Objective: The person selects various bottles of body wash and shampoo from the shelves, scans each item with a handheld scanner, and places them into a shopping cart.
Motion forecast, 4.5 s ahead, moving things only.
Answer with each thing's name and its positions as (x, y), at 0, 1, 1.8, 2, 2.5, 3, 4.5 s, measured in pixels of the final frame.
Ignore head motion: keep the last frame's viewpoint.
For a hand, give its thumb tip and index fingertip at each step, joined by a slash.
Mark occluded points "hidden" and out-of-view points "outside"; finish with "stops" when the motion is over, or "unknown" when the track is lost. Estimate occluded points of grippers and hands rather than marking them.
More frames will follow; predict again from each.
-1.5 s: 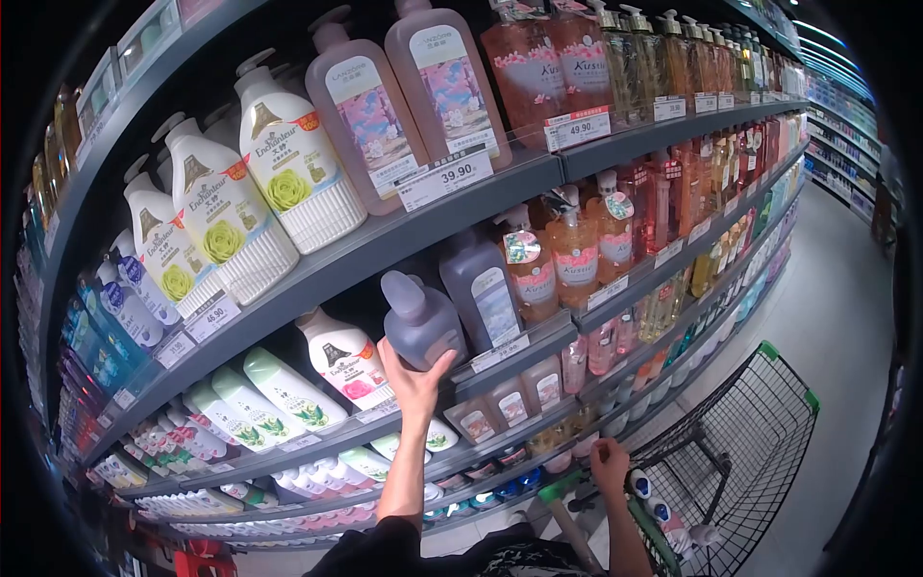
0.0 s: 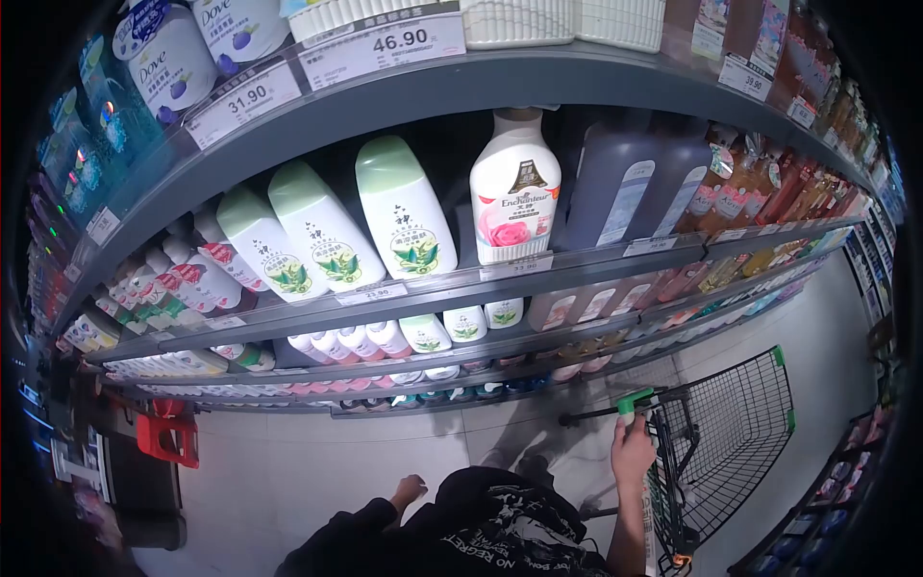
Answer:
black shopping cart with green trim: (710, 447) (669, 483) (580, 537) (551, 539) (508, 547) (483, 553) (519, 528)
white and pink Dove pump bottle: (624, 508) (624, 508) (624, 508) (624, 508) (624, 508) (624, 508) (524, 552)
left hand: (425, 488)/(423, 485) (395, 501)/(396, 499) (356, 511)/(358, 508) (347, 508)/(350, 505) (322, 489)/(326, 486) (321, 453)/(328, 449) (338, 481)/(353, 483)
right hand: (622, 422)/(635, 419) (561, 457)/(579, 448) (452, 497)/(470, 496) (418, 503)/(438, 499) (349, 504)/(367, 501) (309, 501)/(322, 496) (523, 567)/(536, 560)

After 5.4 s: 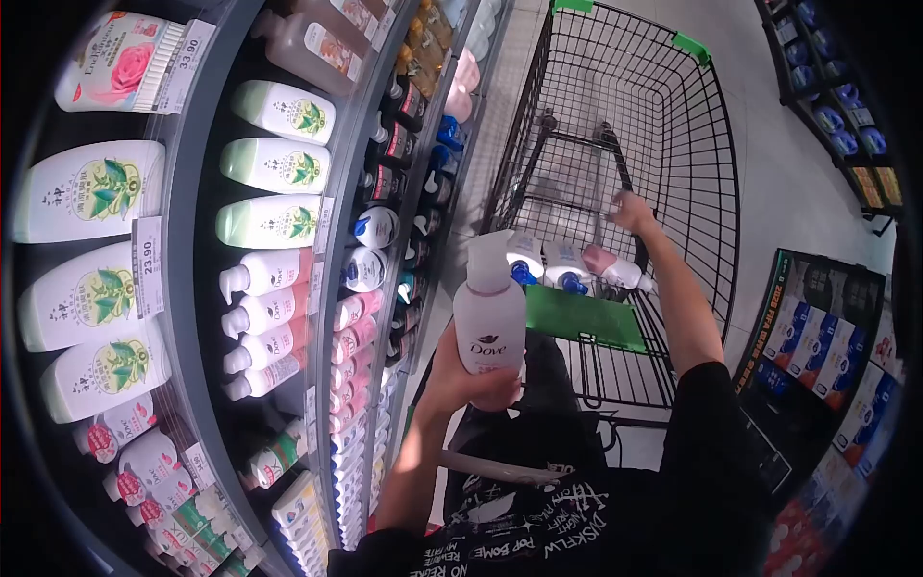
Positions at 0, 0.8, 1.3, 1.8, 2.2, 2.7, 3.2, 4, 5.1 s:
black shopping cart with green trim: (606, 202) (606, 202) (606, 202) (606, 202) (606, 202) (606, 202) (606, 202) (588, 226) (580, 275)
white and pink Dove pump bottle: (490, 325) (487, 286) (363, 422) (283, 481) (275, 474) (264, 454) (271, 436) (279, 425) (279, 425)
white and pink Dove pump bottle: (614, 268) (616, 245) (580, 220) (278, 449) (258, 446) hidden hidden (273, 405) (273, 405)
left hand: (516, 376)/(505, 313) (515, 346)/(496, 287) (449, 440)/(401, 341) (313, 455)/(286, 460) (292, 449)/(271, 458) (272, 431)/(258, 439) (281, 419)/(262, 425) (434, 454)/(434, 449) (431, 480)/(429, 474)
right hand: (609, 219)/(616, 201) (623, 263)/(643, 237) (623, 244)/(638, 204) (324, 444)/(275, 414) (271, 447)/(252, 439) (260, 428)/(250, 418) (254, 427)/(247, 416) (403, 463)/(421, 435) (402, 496)/(420, 492)

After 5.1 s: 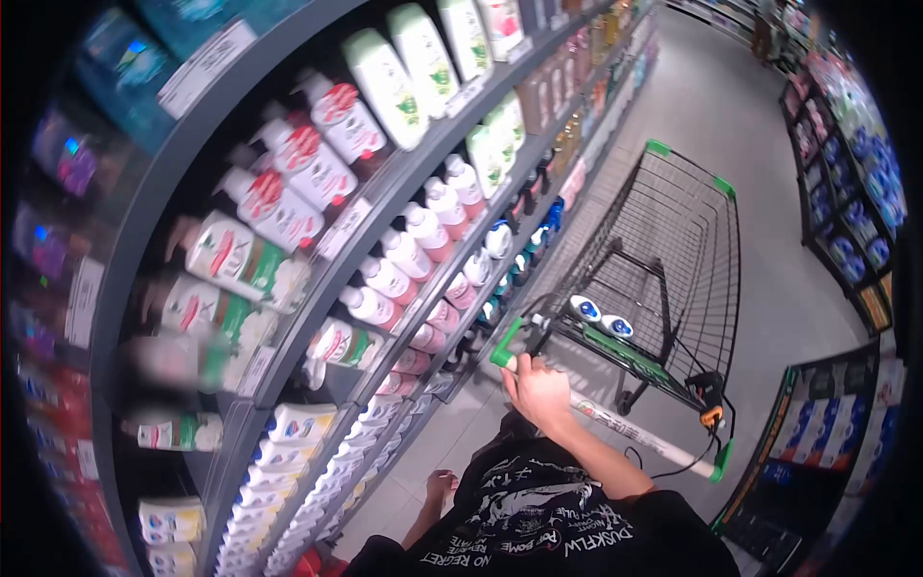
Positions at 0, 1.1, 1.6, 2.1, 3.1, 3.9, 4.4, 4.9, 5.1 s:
black shopping cart with green trim: (649, 281) (602, 374) (575, 454) (522, 502) (445, 525) (419, 510) (412, 514) (395, 531) (395, 531)
white and yellow Safeguard bottle: (586, 307) (586, 307) (586, 307) (586, 307) (586, 307) (469, 472) (459, 468) (379, 538) (313, 529)
left hand: (453, 475)/(452, 471) (419, 497)/(420, 494) (401, 531)/(402, 528) (353, 551)/(352, 545) (327, 543)/(328, 543) (316, 542)/(319, 541) (316, 542)/(319, 540) (323, 568)/(295, 540) (278, 563)/(249, 540)
right hand: (504, 374)/(525, 371) (440, 473)/(456, 462) (409, 525)/(426, 522) (378, 561)/(389, 551) (350, 560)/(352, 555) (430, 478)/(433, 469) (428, 489)/(424, 478) outside/(276, 565) outside/(207, 560)

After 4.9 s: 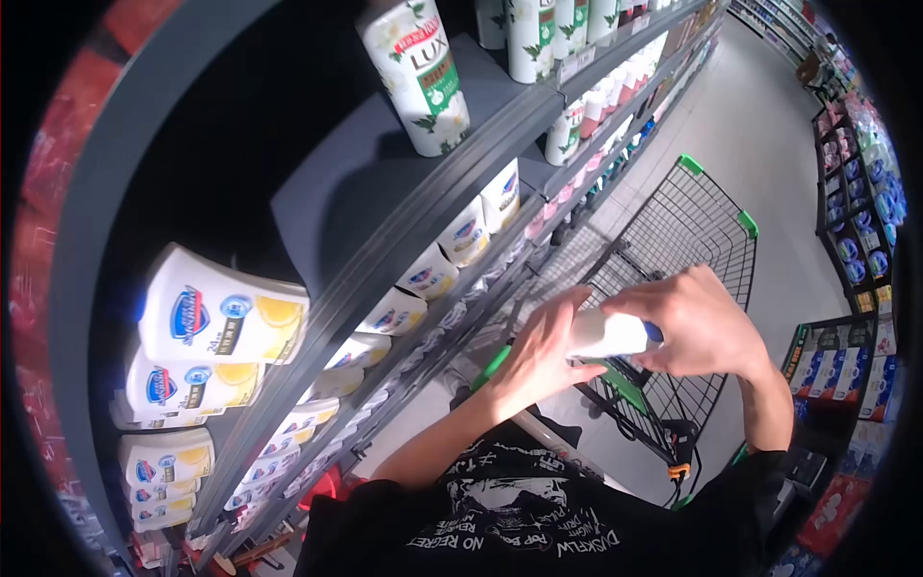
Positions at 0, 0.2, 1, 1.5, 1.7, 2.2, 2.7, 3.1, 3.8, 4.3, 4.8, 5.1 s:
black shopping cart with green trim: (671, 281) (671, 281) (671, 281) (671, 281) (671, 281) (671, 281) (671, 281) (671, 281) (671, 281) (662, 308) (660, 300) (660, 297)
white and yellow Safeguard bottle: (609, 335) (561, 325) (306, 156) (341, 120) (352, 121) (341, 129) stops
white and blue Safeguard bottle: (610, 344) (610, 344) (610, 344) (610, 344) (610, 344) (600, 334) (605, 326) (633, 323) (285, 288) (268, 217) (268, 216) (277, 227)
left hand: (597, 361)/(583, 296) (562, 345)/(526, 291) (359, 157)/(279, 136) (385, 127)/(320, 97) (387, 125)/(335, 96) (477, 355)/(480, 345) (423, 381)/(424, 377) (615, 356)/(604, 292) (354, 269)/(263, 240) (323, 221)/(241, 222) (316, 218)/(222, 240) (393, 315)/(373, 311)
right hand: (649, 353)/(613, 312) (606, 343)/(554, 271) (603, 310)/(603, 296) (645, 317)/(650, 304) (639, 320)/(651, 310) (595, 353)/(603, 335) (612, 337)/(621, 323) (671, 352)/(655, 306) (449, 364)/(449, 352) (452, 385)/(448, 368) stops

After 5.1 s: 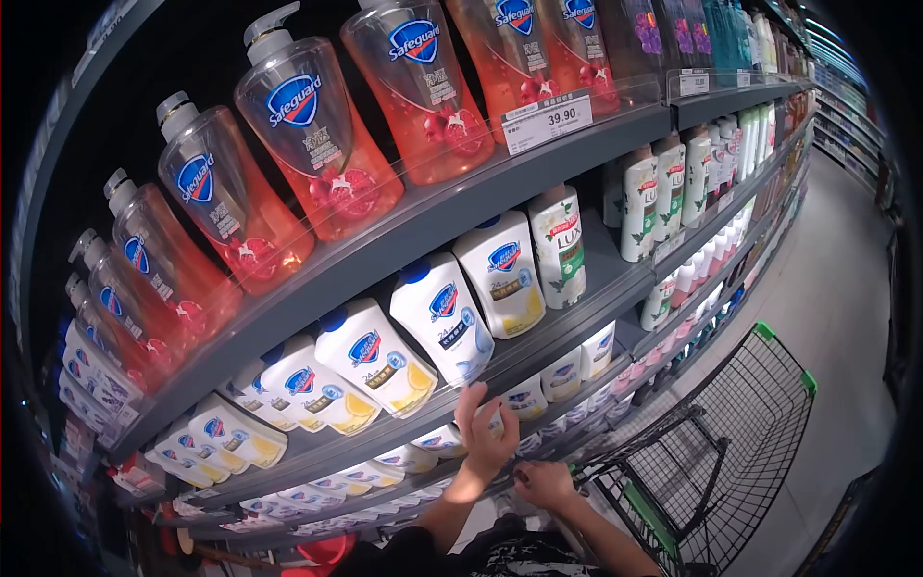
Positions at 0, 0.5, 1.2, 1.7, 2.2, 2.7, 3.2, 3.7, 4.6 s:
black shopping cart with green trim: (707, 447) (705, 459) (686, 486) (670, 494) (708, 463) (737, 439) (739, 421) (747, 410) (756, 372)
black handheld barcode scanner: outside outside outside outside (689, 542) (693, 515) (706, 488) (719, 479) (756, 422)
left hand: (501, 408)/(493, 397) (458, 543)/(448, 539) (500, 532)/(489, 533) (554, 575)/(572, 560) (593, 567)/(593, 563) (640, 548)/(642, 538) (647, 469)/(646, 466) (671, 459)/(673, 439) (708, 406)/(713, 383)
right hand: (518, 481)/(520, 474) (510, 487)/(518, 481) outside outside (667, 561)/(684, 548) (677, 539)/(702, 527) (689, 514)/(711, 499) (708, 502)/(725, 487) (748, 440)/(761, 422)

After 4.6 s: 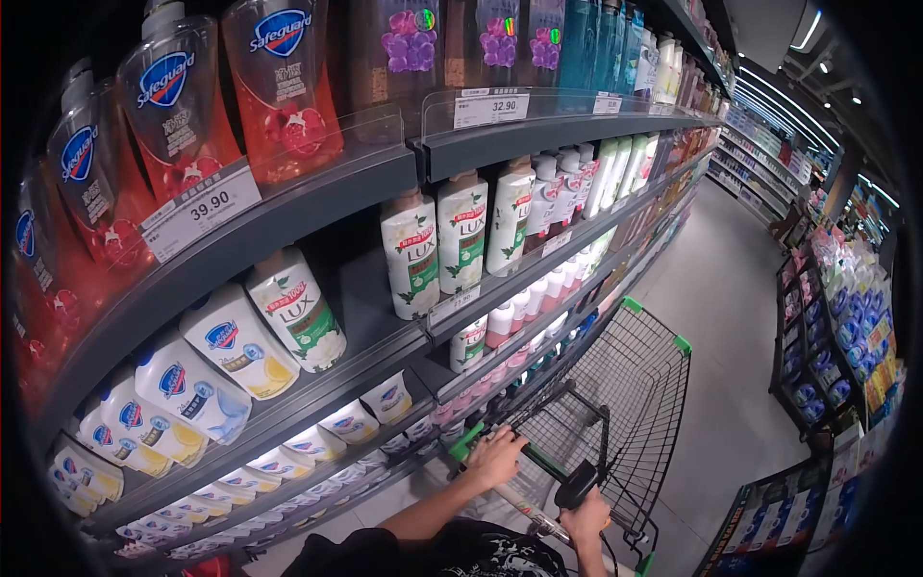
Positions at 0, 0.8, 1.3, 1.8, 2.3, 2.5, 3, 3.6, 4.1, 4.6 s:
black shopping cart with green trim: (591, 418) (609, 387) (631, 367) (641, 362) stops
black handheld barcode scanner: (577, 485) (604, 440) (619, 421) (630, 407) (633, 400) stops
white and red Dove pump bottle: (542, 199) (542, 199) (542, 199) (542, 199) (542, 199) (542, 199) (538, 188) (543, 198) (555, 205) (583, 321)
left hand: (514, 466)/(523, 442) (549, 420)/(557, 398) (574, 398)/(581, 379) (583, 388)/(589, 372) (593, 306)/(587, 282) (591, 221)/(566, 191) (569, 188)/(535, 168) (573, 199)/(551, 184) (583, 216)/(560, 193) (615, 315)/(580, 294)
right hand: (566, 503)/(582, 487) (595, 461)/(611, 441) (612, 438)/(625, 421) (624, 424)/(633, 410) (628, 414)/(638, 403) (628, 412)/(638, 399) (621, 422)/(636, 403) (624, 420)/(637, 404) stops

